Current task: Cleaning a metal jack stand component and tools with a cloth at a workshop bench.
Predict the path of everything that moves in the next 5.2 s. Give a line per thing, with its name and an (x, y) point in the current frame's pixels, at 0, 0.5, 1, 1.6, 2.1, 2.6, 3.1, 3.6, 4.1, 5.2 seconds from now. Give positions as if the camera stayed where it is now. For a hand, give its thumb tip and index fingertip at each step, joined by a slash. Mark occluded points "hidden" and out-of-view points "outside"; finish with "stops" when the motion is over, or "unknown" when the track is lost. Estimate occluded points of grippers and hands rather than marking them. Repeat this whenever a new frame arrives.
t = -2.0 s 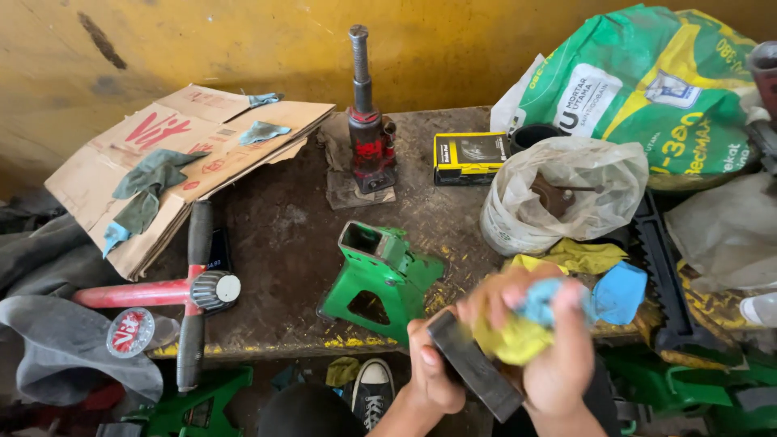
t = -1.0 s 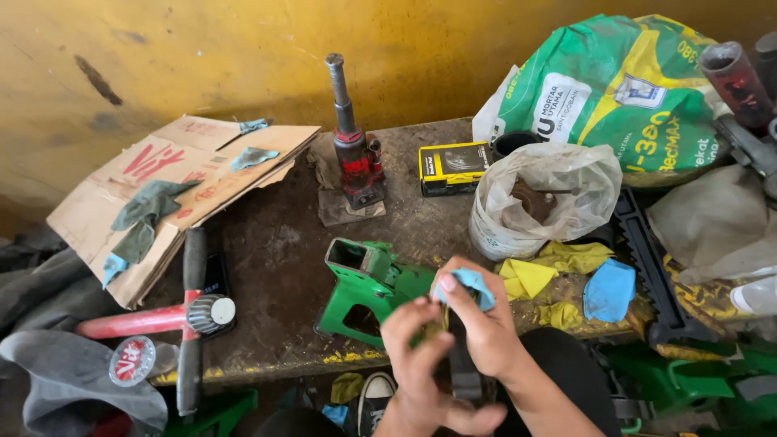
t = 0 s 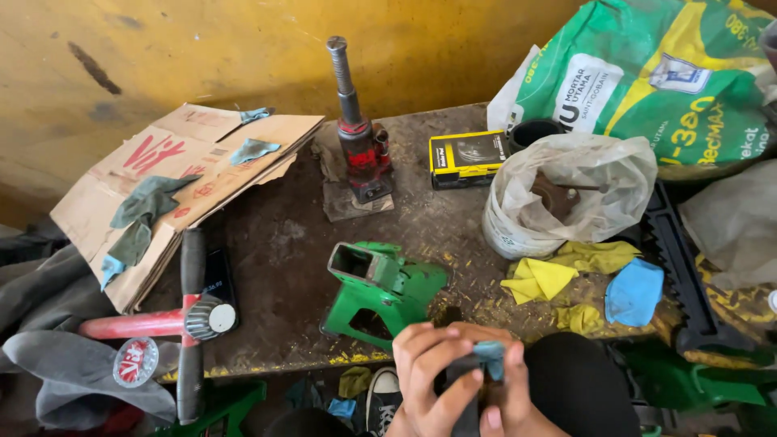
black metal jack stand ratchet bar: (464, 395) (445, 401) (397, 405) (325, 367) (326, 382) (314, 366) (308, 361) (313, 366) (304, 378) (302, 370)
blue and yellow cloth bunch: (488, 357) (435, 332) (433, 343) (459, 330) (484, 350) (503, 298) (442, 321) (432, 326) (453, 310) (439, 342)
left hand: (489, 396)/(477, 368) (480, 408)/(457, 383) (421, 425)/(421, 356) (156, 434)/(225, 325) (140, 429)/(231, 328) outside/(230, 356) outside/(219, 360) outside/(252, 363) (251, 396)/(250, 366) outside/(241, 363)
right hand: (515, 354)/(462, 367) (441, 315)/(428, 328) (435, 327)/(436, 341) (465, 304)/(445, 316) (467, 297)/(486, 348) (526, 266)/(500, 288) (432, 322)/(436, 300) (422, 321)/(421, 307) (442, 316)/(446, 297) (431, 348)/(433, 325)

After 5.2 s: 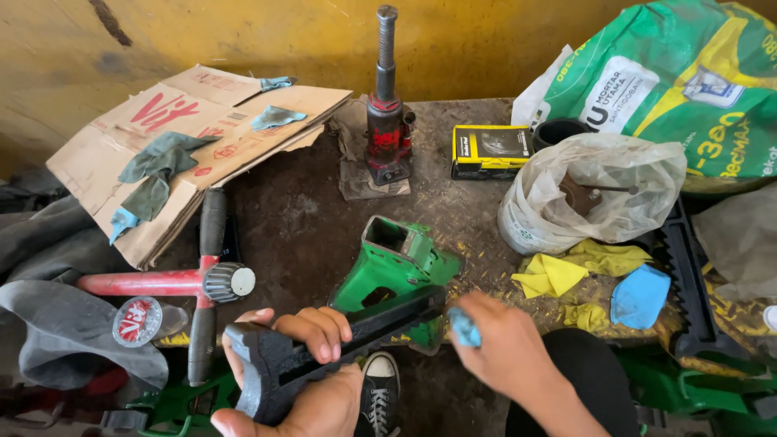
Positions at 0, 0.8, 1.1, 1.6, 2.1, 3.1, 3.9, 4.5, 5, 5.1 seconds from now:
black metal jack stand ratchet bar: (340, 337) (339, 344) (348, 347) (392, 351) (384, 359) (387, 341) (496, 381) (500, 360) (471, 370) (469, 372)
blue and yellow cloth bunch: (463, 325) (440, 301) (450, 312) (504, 296) (459, 316) (492, 284) (508, 322) (515, 312) (493, 328) (489, 330)
left hand: (211, 424)/(275, 327) (222, 434)/(276, 325) outside/(281, 332) (332, 399)/(331, 346) (273, 421)/(329, 331) (245, 411)/(319, 336) (501, 424)/(505, 326) (523, 364)/(481, 286) (503, 370)/(453, 283) (493, 375)/(454, 282)
right hand: (455, 331)/(457, 308) (445, 318)/(441, 299) (450, 316)/(440, 307) (521, 270)/(503, 274) (463, 284)/(448, 322) (508, 261)/(487, 279) (540, 325)/(480, 330) (559, 284)/(512, 308) (502, 299)/(483, 311) (500, 311)/(480, 325)

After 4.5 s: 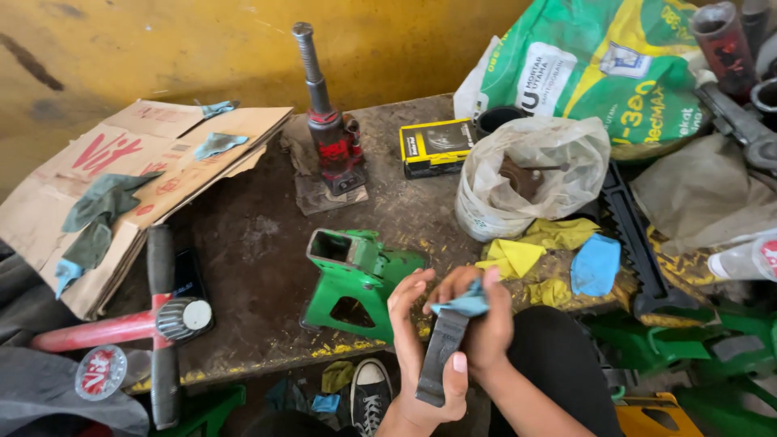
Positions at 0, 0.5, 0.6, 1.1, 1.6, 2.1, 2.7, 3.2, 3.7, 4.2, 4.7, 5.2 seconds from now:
black metal jack stand ratchet bar: (442, 352) (423, 366) (423, 368) (428, 358) (428, 376) (448, 385) (449, 399) (456, 374) (410, 364) (400, 360) (416, 347) (415, 351)
blue and yellow cloth bunch: (463, 302) (436, 322) (435, 325) (439, 318) (445, 336) (487, 336) (529, 380) (483, 360) (431, 299) (419, 302) (455, 297) (442, 313)
left hand: (463, 352)/(418, 284) (449, 361)/(401, 284) (442, 367)/(405, 282) (447, 358)/(401, 271) (464, 371)/(420, 294) (484, 377)/(460, 320) (484, 340)/(456, 284) (491, 375)/(448, 271) (430, 399)/(390, 263) (421, 368)/(381, 260) (438, 362)/(393, 255) (453, 346)/(393, 254)
right hand: (499, 270)/(461, 299) (442, 293)/(425, 308) (443, 304)/(426, 322) (448, 303)/(437, 318) (428, 282)/(415, 296) (482, 246)/(481, 337) (561, 322)/(513, 365) (461, 350)/(465, 334) (417, 320)/(420, 292) (405, 309)/(408, 289) (436, 304)/(464, 280) (424, 316)/(434, 289)

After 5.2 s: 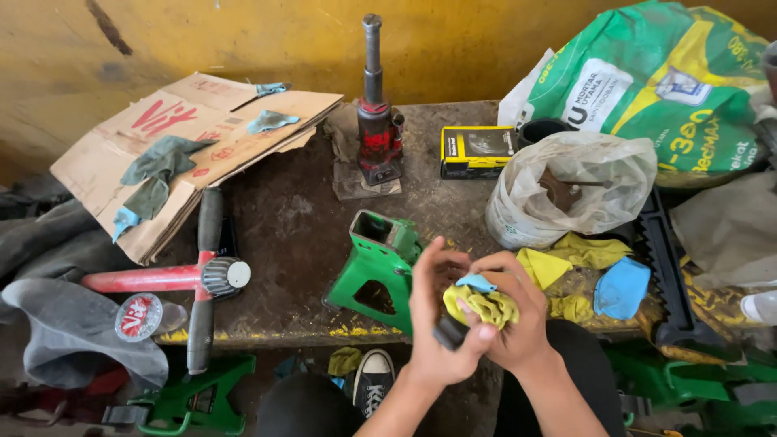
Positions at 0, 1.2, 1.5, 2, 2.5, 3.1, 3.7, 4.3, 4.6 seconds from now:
black metal jack stand ratchet bar: (452, 330) (552, 277) (543, 267) (543, 263) (540, 256) (536, 255) (542, 248) (550, 248) (535, 254)
blue and yellow cloth bunch: (480, 301) (462, 244) (506, 260) (515, 249) (492, 240) (499, 255) (498, 253) (508, 263) (509, 245)
yellow rag strip: hidden (536, 252) (555, 293) (543, 314) (530, 335) stops
left hand: (494, 328)/(438, 240) (442, 238)/(444, 220) (504, 262)/(514, 261) (508, 282)/(508, 247) (495, 268)/(499, 242) (490, 257)/(499, 227) (495, 271)/(496, 234) (499, 270)/(510, 243) (504, 274)/(507, 230)
right hand: (461, 302)/(474, 277) (549, 276)/(582, 255) (541, 275)/(570, 260) (547, 265)/(570, 254) (530, 257)/(557, 250) (533, 256)/(511, 237) (539, 245)/(528, 237) (550, 246)/(540, 239) (532, 255)/(526, 245)

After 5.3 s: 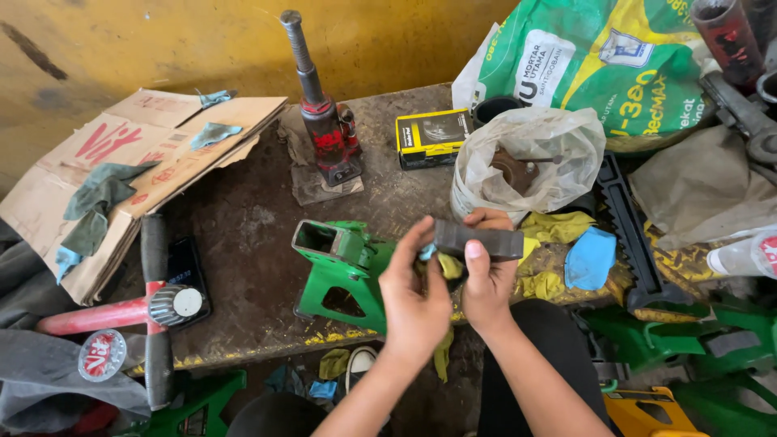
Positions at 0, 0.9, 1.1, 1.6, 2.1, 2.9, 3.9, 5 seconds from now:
black metal jack stand ratchet bar: (477, 240) (470, 249) (483, 251) (504, 267) (503, 287) (480, 265) (461, 253) (471, 255)
blue and yellow cloth bunch: (439, 259) (415, 234) (449, 247) (479, 240) (478, 275) (540, 221) hidden (396, 363)
left hand: (436, 259)/(429, 220) (411, 244)/(406, 217) (457, 258)/(452, 230) (476, 289)/(489, 249) (462, 304)/(452, 219) (474, 292)/(461, 219) (455, 287)/(445, 240) (445, 286)/(450, 234)
right hand: (472, 244)/(474, 236) (461, 254)/(462, 240) (459, 256)/(458, 235) (469, 276)/(484, 230) (457, 280)/(467, 257) (532, 223)/(546, 205) (397, 355)/(406, 339) (383, 398)/(381, 371)

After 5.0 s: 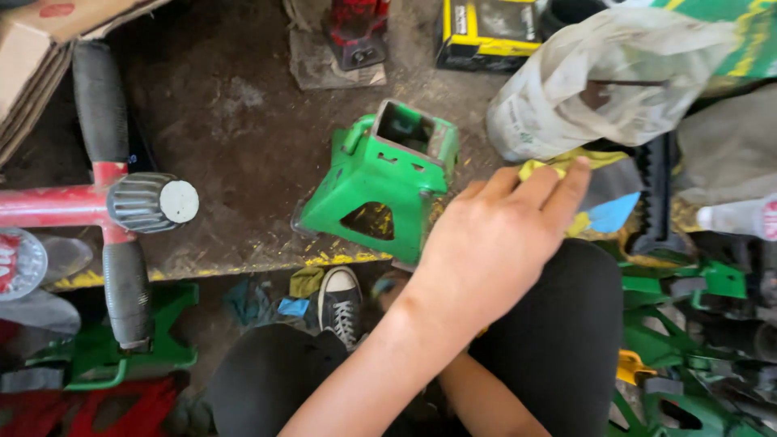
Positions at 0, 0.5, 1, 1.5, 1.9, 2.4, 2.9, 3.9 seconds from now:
black metal jack stand ratchet bar: (601, 186) (588, 202) (590, 257) (561, 298) (560, 290) (543, 279) (515, 287) (507, 256)
blue and yellow cloth bunch: (386, 289) (441, 348) (684, 241) (521, 256) (536, 275) (542, 283) (490, 234) (520, 269)
left hand: (542, 221)/(577, 154) (567, 231)/(566, 186) (582, 280)/(604, 216) (557, 314)/(568, 271) (551, 324)/(585, 308) (558, 310)/(589, 300) (568, 352)/(596, 334) (517, 307)/(516, 302)
right hand: (370, 324)/(368, 296) (441, 358)/(433, 336) (708, 222)/(700, 180) (549, 245)/(513, 247) (569, 270)/(524, 281) (579, 281)/(531, 301) (524, 229)/(482, 242) (547, 288)/(513, 267)

